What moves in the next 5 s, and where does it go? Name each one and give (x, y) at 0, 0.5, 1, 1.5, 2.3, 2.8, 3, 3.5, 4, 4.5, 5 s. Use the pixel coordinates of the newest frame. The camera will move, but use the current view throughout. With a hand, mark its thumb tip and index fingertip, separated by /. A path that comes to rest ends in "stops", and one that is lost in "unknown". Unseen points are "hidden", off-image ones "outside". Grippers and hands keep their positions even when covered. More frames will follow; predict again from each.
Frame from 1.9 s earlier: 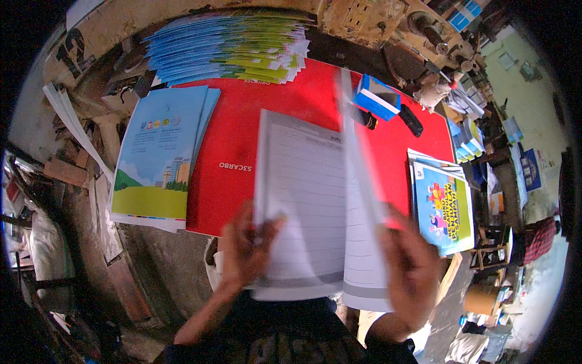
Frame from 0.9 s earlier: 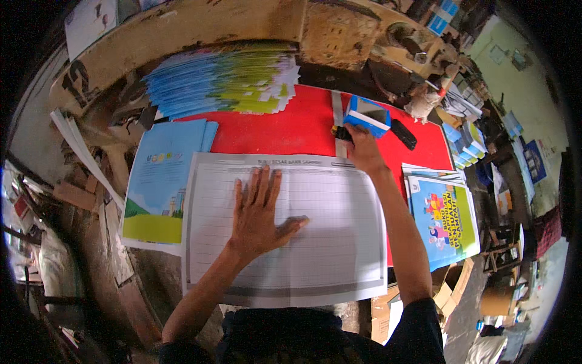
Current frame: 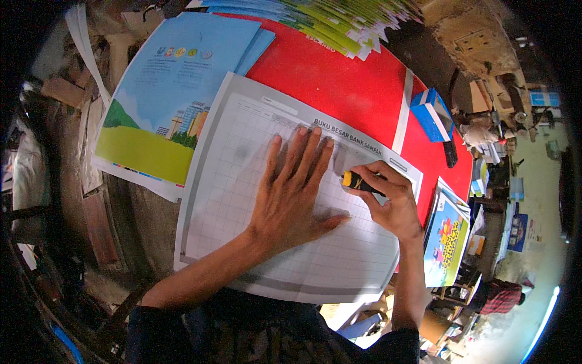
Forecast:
large ledger booklet with blue and green cover: (311, 206) (314, 202) (315, 203) (313, 199) (310, 196) (317, 201) (316, 201) (319, 205) (323, 195) hidden hidden
black and yellow stapler: (362, 184) (367, 176) (370, 174) (365, 182) (355, 176) (370, 187) (373, 193) (428, 217) (363, 243) (361, 233) (362, 234)
left hand: (342, 219)/(330, 141) (343, 217)/(325, 141) (343, 219)/(327, 141) (342, 219)/(327, 140) (344, 220)/(331, 142) (339, 219)/(333, 142) (338, 222)/(336, 145) (320, 251)/(318, 180) (330, 248)/(330, 175) unknown
right hand: (353, 193)/(354, 170) (350, 189)/(356, 165) (351, 182)/(355, 161) (353, 194)/(358, 170) (353, 196)/(356, 173) (343, 193)/(350, 169) (349, 199)/(346, 175) (399, 214)/(409, 196) (343, 245)/(350, 221) (344, 238)/(348, 215) (343, 232)/(347, 212)

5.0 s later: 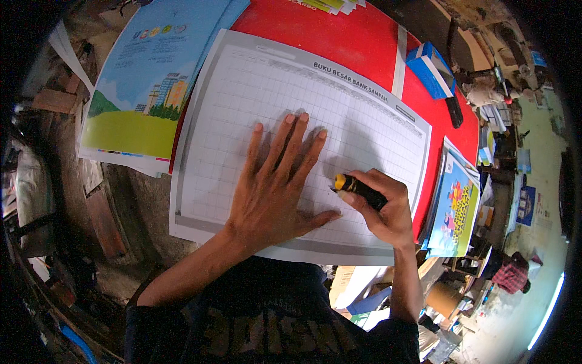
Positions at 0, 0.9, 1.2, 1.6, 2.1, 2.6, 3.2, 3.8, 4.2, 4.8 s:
large ledger booklet with blue and green cover: hidden hidden (314, 153) (316, 157) (330, 161) (433, 180) (319, 157) stops
black and yellow stapler: (358, 190) (355, 199) (353, 198) (349, 202) (435, 205) (446, 248) (435, 247) (370, 160) stops
right hand: (343, 197)/(346, 174) (349, 208)/(349, 183) (347, 209)/(346, 183) (336, 218)/(337, 188) (423, 200)/(441, 188) (455, 251)/(451, 238) (443, 244)/(443, 235) (359, 172)/(365, 141) (362, 172)/(364, 144) (365, 166)/(356, 150)

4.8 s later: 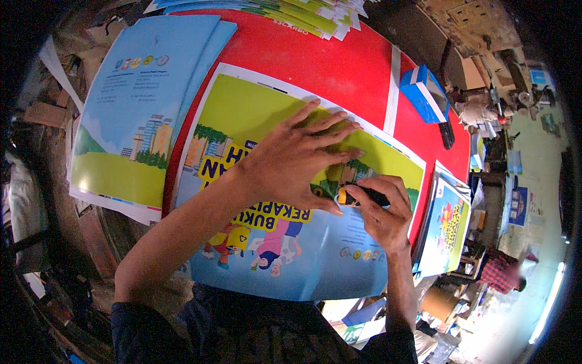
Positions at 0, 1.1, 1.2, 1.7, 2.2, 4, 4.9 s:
large ledger booklet with blue and green cover: (309, 198) (314, 195) (318, 197) (327, 208) (325, 197) (312, 187) (309, 189)
black and yellow stapler: (361, 197) (405, 136) (405, 136) (405, 136) (405, 136) (351, 234) (358, 235)
left hand: (336, 212)/(355, 151) (323, 218)/(352, 125) (325, 209)/(362, 128) (305, 202)/(349, 125) (316, 218)/(346, 125) (322, 258)/(339, 193) (327, 261)/(342, 196)
right hand: (355, 200)/(347, 188) (347, 184)/(379, 153) (336, 189)/(372, 161) (321, 185)/(338, 157) (441, 112)/(448, 121) (340, 245)/(343, 222) (346, 247)/(346, 221)

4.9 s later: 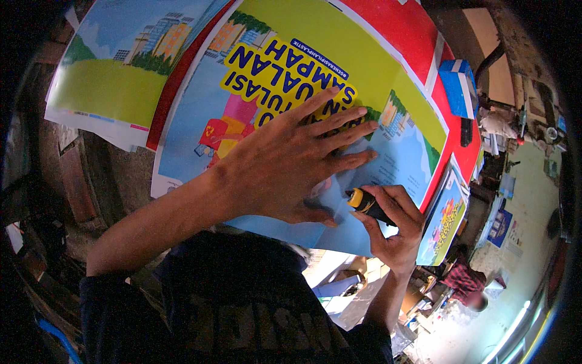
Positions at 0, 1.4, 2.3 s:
right hand: (356, 215)/(365, 187) (354, 213)/(364, 186) (371, 202)/(373, 193)

